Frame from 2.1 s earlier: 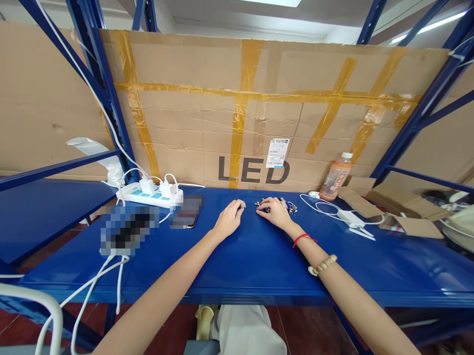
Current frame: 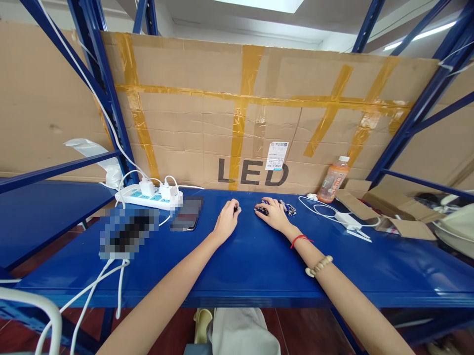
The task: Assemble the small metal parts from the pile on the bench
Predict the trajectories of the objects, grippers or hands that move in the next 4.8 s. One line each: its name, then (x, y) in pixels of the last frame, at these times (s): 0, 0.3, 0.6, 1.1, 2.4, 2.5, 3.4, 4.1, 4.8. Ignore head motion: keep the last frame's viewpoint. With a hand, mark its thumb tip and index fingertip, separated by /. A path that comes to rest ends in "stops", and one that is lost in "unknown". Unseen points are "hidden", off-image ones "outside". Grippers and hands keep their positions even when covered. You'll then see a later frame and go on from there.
right hand: (257, 211)/(255, 208) (255, 212)/(254, 213) (255, 212)/(254, 214) (248, 208)/(245, 206) (258, 212)/(255, 210) (256, 213)/(254, 213) (249, 208)/(249, 209) (249, 206)/(247, 206) (269, 210)/(269, 211)

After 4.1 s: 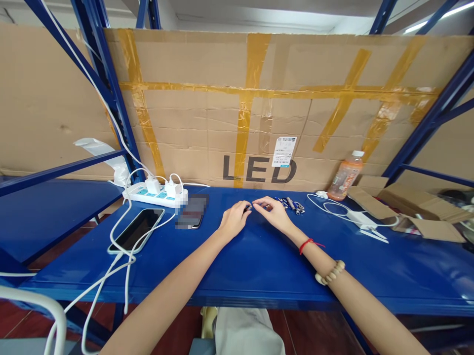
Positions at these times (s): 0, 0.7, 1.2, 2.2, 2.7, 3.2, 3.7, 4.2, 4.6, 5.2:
small dark metal assembly: (247, 208) (247, 208) (248, 206) (253, 211) (255, 209) (256, 211) (256, 213) (251, 211) (251, 208) (251, 206)
tiny metal fastener: hidden hidden (275, 210) (263, 205) (257, 206) hidden hidden hidden hidden hidden
right hand: (255, 204)/(253, 204) (276, 208)/(275, 209) (277, 213)/(275, 211) (264, 205)/(262, 203) (257, 207)/(257, 206) (257, 213)/(259, 212) (255, 216)/(260, 216) (254, 212)/(257, 213) (254, 209)/(255, 211) (260, 205)/(257, 208)

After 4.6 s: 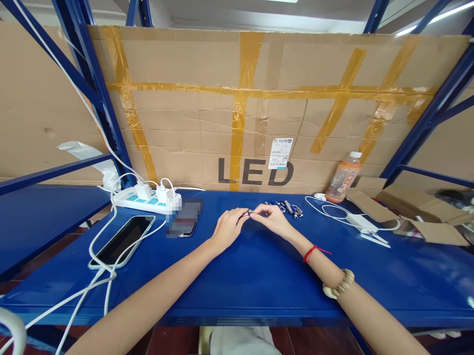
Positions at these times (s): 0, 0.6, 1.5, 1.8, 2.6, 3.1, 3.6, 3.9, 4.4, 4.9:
small dark metal assembly: (247, 214) (247, 212) (249, 214) (250, 215) (253, 217) (249, 215) (250, 219) (252, 224) (246, 219) (247, 221)
left hand: (247, 215)/(250, 214) (248, 216)/(250, 208) (248, 217)/(251, 217) (248, 218)/(250, 218) (250, 220)/(257, 218) (245, 217)/(251, 215) (248, 221)/(249, 223) (251, 226)/(249, 226) (249, 223)/(246, 225) (250, 222)/(248, 224)
right hand: (249, 215)/(250, 217) (256, 211)/(253, 214) (252, 212)/(252, 213) (252, 214)/(254, 214) (251, 220)/(255, 221) (250, 218)/(250, 216) (251, 223)/(255, 223) (251, 227)/(257, 227) (247, 223)/(251, 225) (249, 222)/(252, 223)

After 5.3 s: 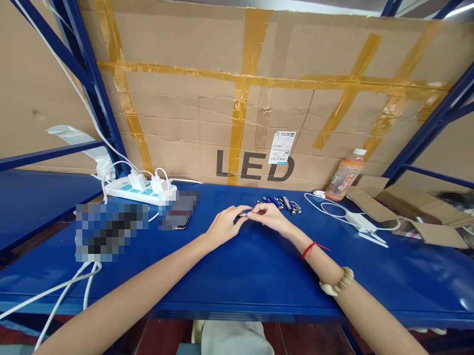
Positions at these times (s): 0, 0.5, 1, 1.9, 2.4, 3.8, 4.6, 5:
left hand: (247, 216)/(251, 210) (245, 211)/(247, 210) (245, 212)/(246, 213) (245, 216)/(247, 218) (244, 215)/(242, 219) (243, 210)/(248, 211) (246, 216)/(246, 218) (245, 215)/(243, 220)
right hand: (245, 216)/(250, 217) (268, 194)/(270, 199) (246, 208)/(246, 210) (247, 216)/(254, 218) (245, 215)/(252, 219) (248, 209)/(248, 208) (249, 215)/(251, 218) (246, 216)/(252, 219)

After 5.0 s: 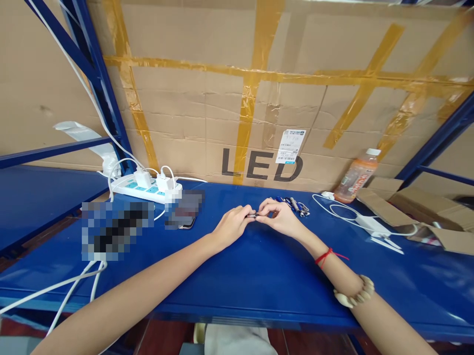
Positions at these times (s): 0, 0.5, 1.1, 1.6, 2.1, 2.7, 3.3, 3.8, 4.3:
left hand: (253, 216)/(250, 221) (252, 214)/(255, 213) stops
right hand: (255, 217)/(260, 221) (253, 215)/(256, 218) (255, 209)/(254, 208) (257, 212)/(255, 211) (257, 211)/(255, 207) (256, 212)/(256, 211) (256, 214)/(255, 212) (257, 216)/(260, 216) (257, 214)/(256, 213)

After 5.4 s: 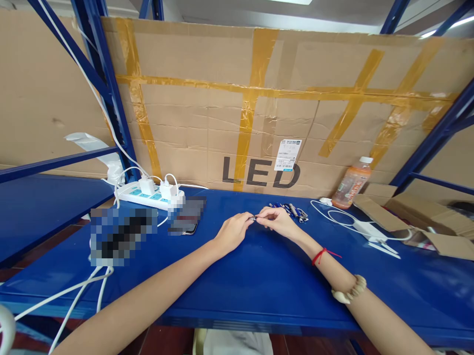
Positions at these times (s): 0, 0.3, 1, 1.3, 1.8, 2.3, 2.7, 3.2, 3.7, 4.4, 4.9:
right hand: (255, 221)/(257, 221) (254, 224)/(259, 226) (253, 221)/(260, 227) (252, 221)/(259, 226) (252, 221)/(259, 224) (253, 217)/(255, 217) (255, 217)/(252, 213) (257, 220)/(258, 220) (255, 225)/(262, 228) (254, 220)/(262, 224) (253, 219)/(259, 222)

